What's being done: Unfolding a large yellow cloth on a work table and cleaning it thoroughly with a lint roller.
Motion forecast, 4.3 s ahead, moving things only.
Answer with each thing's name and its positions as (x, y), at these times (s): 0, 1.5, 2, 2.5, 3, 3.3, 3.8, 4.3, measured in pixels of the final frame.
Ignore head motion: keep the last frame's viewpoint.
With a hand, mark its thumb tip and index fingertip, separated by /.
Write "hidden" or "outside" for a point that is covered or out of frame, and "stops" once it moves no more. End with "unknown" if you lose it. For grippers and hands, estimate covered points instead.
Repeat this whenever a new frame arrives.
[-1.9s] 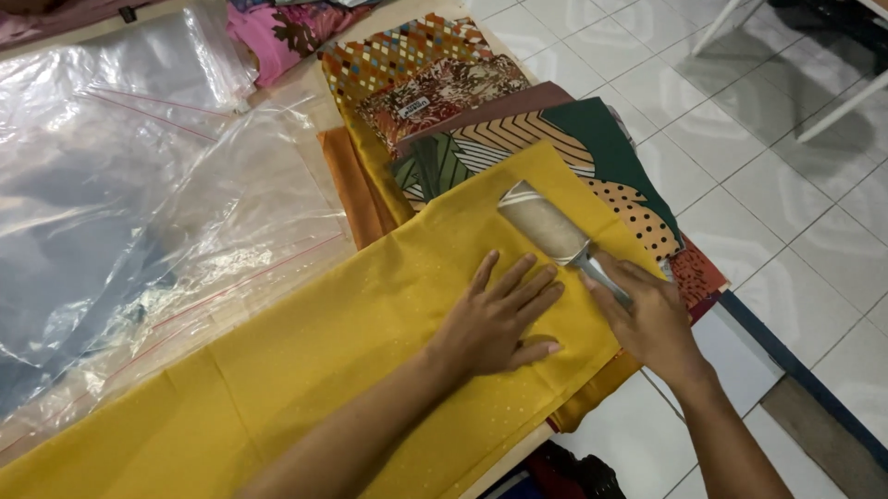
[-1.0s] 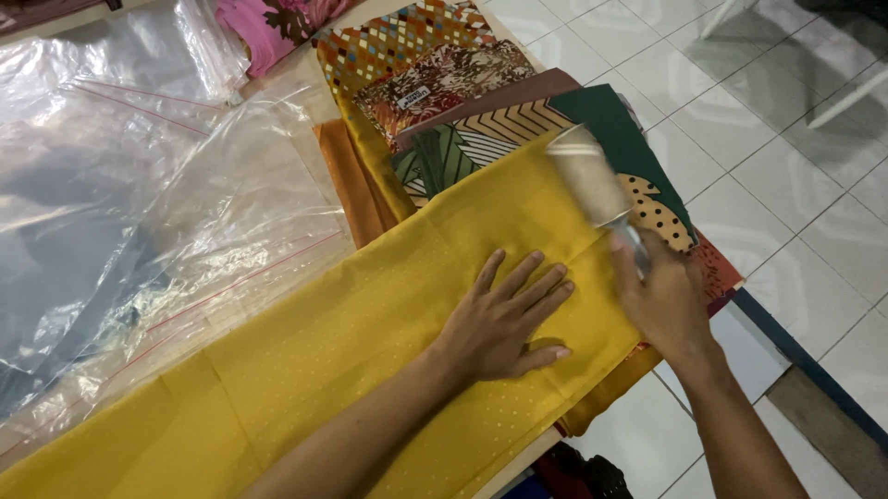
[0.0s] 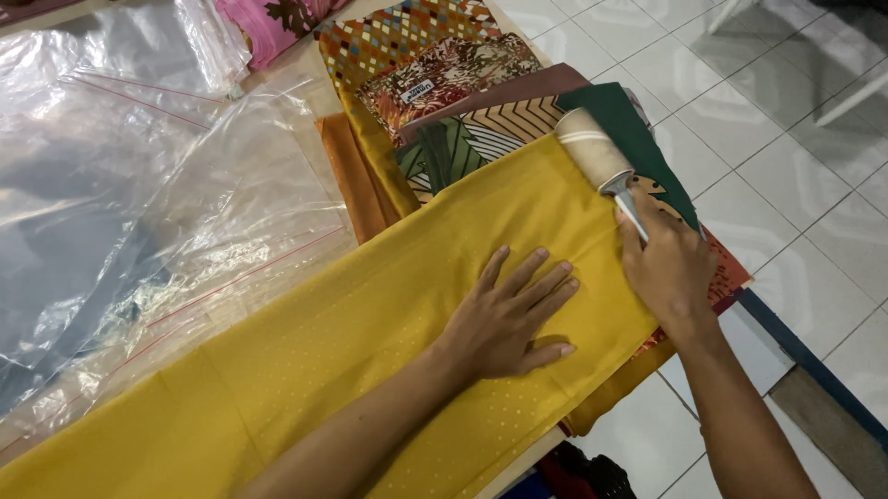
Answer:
lint roller with white and grey handle: (598, 159) (525, 218) (596, 171) (514, 220) (578, 173) (558, 185) (549, 184) (551, 198)
left hand: (573, 349)/(577, 282) (525, 275)/(521, 240) (520, 280)/(498, 225) (519, 283)/(497, 224) (517, 278)/(497, 224) (520, 276)/(497, 221) (521, 278)/(515, 237) (525, 280)/(519, 236)
right hand: (622, 219)/(630, 193) (566, 280)/(565, 257) (618, 236)/(623, 220) (552, 281)/(554, 256) (602, 236)/(609, 216) (586, 248)/(599, 242) (581, 231)/(603, 246) (604, 250)/(609, 281)

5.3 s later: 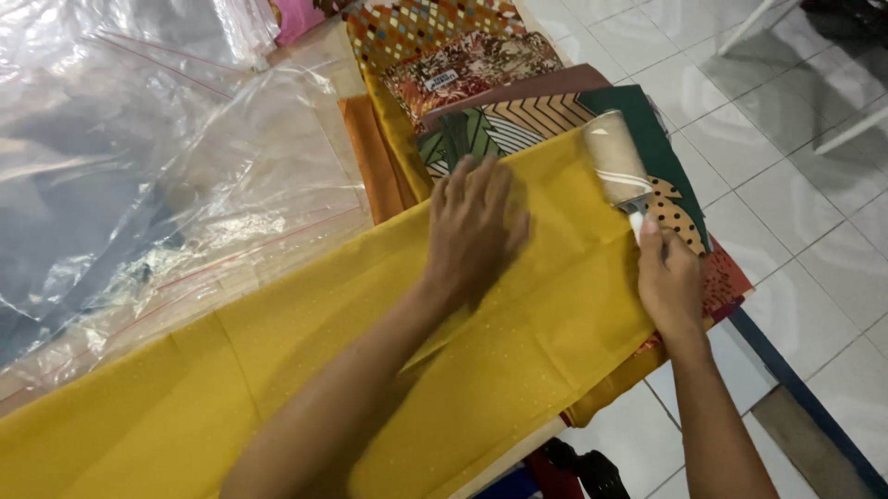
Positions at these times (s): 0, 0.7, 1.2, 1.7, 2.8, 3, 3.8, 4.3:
lint roller with white and grey handle: (619, 168) (651, 170) (712, 147) (611, 199) (583, 179) (613, 166) (590, 172) (608, 169)
left hand: (523, 212)/(511, 171) (572, 141)/(567, 125) (595, 200)/(582, 190) (618, 331)/(616, 273) unknown
right hand: (652, 220)/(640, 258) (676, 234)/(645, 251) (735, 222)/(700, 236) (658, 261)/(642, 269) (616, 222)/(619, 243) (646, 213)/(649, 229) (630, 228)/(627, 249) (640, 214)/(649, 223)

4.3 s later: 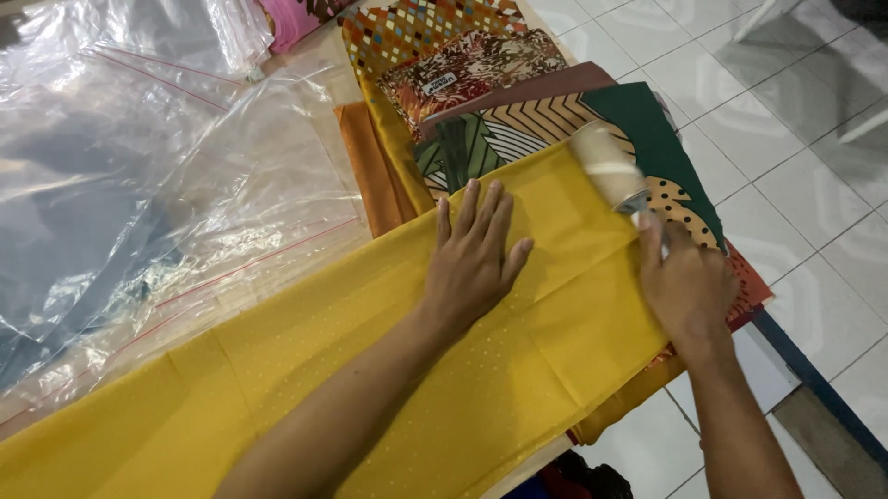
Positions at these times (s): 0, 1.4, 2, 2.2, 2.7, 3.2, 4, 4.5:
lint roller with white and grey handle: (613, 173) (591, 188) (601, 173) (572, 192) (581, 175) (584, 193) (606, 189) (615, 175)
left hand: (528, 244)/(510, 196) (528, 244)/(509, 199) (526, 245)/(508, 198) (531, 243)/(512, 198) (525, 240)/(511, 195) (528, 247)/(511, 199) (554, 286)/(556, 244) (551, 285)/(556, 248)
right hand: (647, 221)/(658, 228) (627, 238)/(639, 259) (637, 226)/(647, 234) (618, 242)/(623, 239) (618, 221)/(622, 242) (629, 233)/(637, 249) (653, 242)/(650, 252) (653, 225)/(661, 226)

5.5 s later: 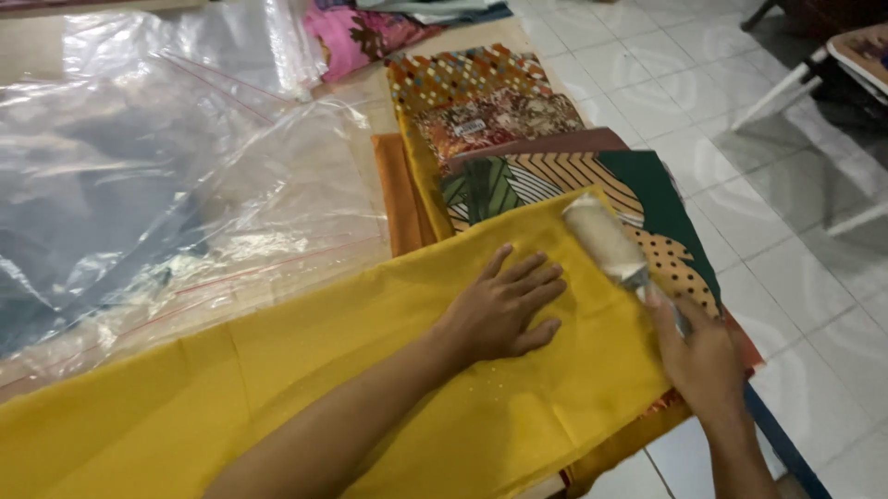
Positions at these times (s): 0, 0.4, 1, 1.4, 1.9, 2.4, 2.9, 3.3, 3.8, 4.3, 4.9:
lint roller with white and grey handle: (609, 245) (589, 255) (577, 253) (619, 228) (602, 224) (545, 247) (600, 253) (634, 252) (602, 262) (627, 267) (613, 283)
left hand: (558, 323)/(565, 286) (555, 322)/(564, 285) (559, 321)/(563, 292) (570, 343)/(569, 292) (575, 382)/(596, 342) (579, 381)/(602, 339) (510, 252)/(519, 256) (511, 257)/(510, 228) (549, 305)/(558, 281) (551, 323)/(562, 290) (517, 252)/(540, 263)
right hand: (655, 300)/(658, 302) (632, 305)/(643, 309) (618, 306)/(624, 300) (656, 280)/(654, 309) (637, 269)/(645, 277) (590, 290)/(600, 299) (651, 312)/(652, 354) (669, 307)/(673, 334) (644, 321)/(648, 356) (669, 330)/(672, 369) (659, 347)/(663, 387)

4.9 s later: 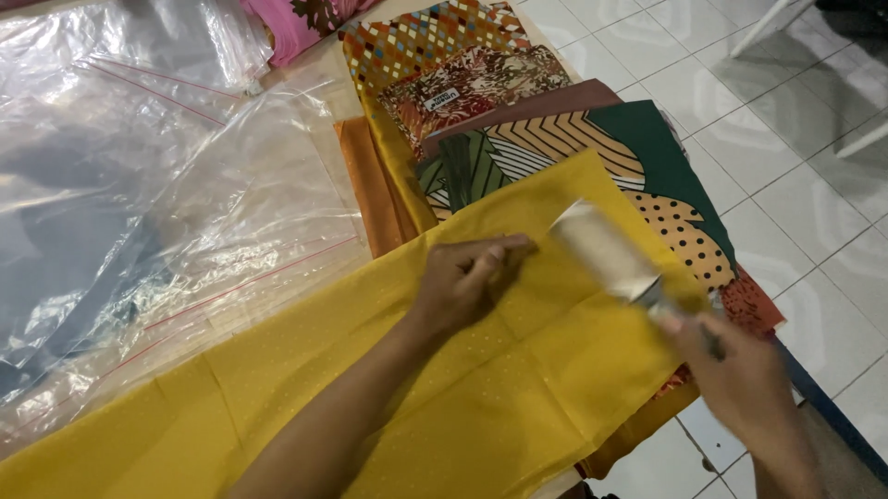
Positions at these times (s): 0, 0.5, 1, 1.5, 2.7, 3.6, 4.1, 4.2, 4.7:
lint roller with white and grey handle: (613, 256) (600, 279) (657, 223) (646, 222) (597, 291) (692, 255) (599, 313) (622, 299) (618, 308)
left hand: (500, 243)/(530, 249) (465, 224)/(502, 214) (470, 227)/(504, 213) (511, 222)/(508, 194) (552, 179)/(543, 173) (569, 268)/(567, 255) (545, 264)/(565, 245) stops
right hand: (670, 323)/(677, 364) (657, 332)/(668, 383) (699, 287)/(704, 329) (680, 287)/(686, 313) (658, 365)/(660, 366) (730, 326)/(736, 344) (662, 403)/(683, 405) (677, 381)/(685, 375) (680, 388)/(675, 422)

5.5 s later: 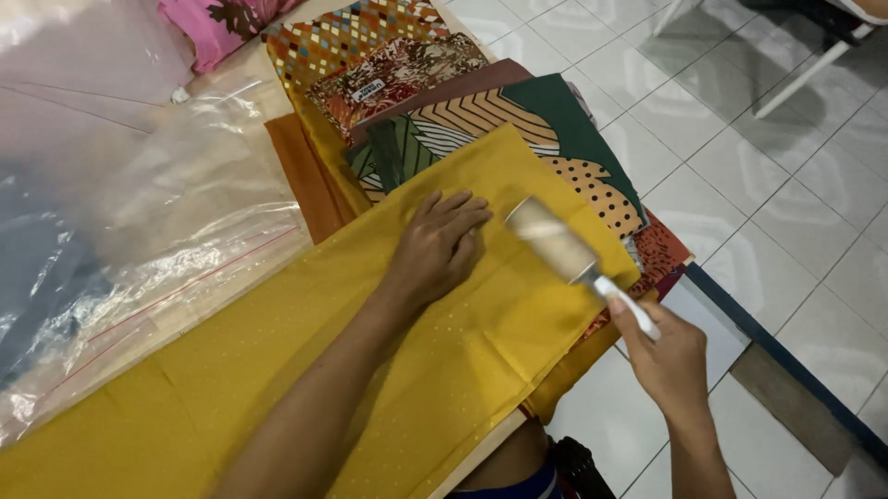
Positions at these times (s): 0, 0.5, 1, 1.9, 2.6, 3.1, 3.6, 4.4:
lint roller with white and grey handle: (559, 247) (525, 275) (540, 274) (540, 253) (582, 246) (553, 282) (587, 269) (592, 292)
left hand: (470, 231)/(490, 213) (475, 230)/(490, 214) (467, 229)/(491, 217) (458, 213)/(468, 187) (475, 235)/(486, 210) (480, 234)/(489, 211) (480, 234)/(490, 211) (487, 242)/(492, 210)
right hand: (611, 308)/(607, 325) (598, 320)/(592, 318) (623, 320)/(609, 318) (604, 311)/(592, 303) (631, 312)/(622, 307) (614, 353)/(607, 342) (643, 355)/(641, 335) (646, 369)/(646, 355)

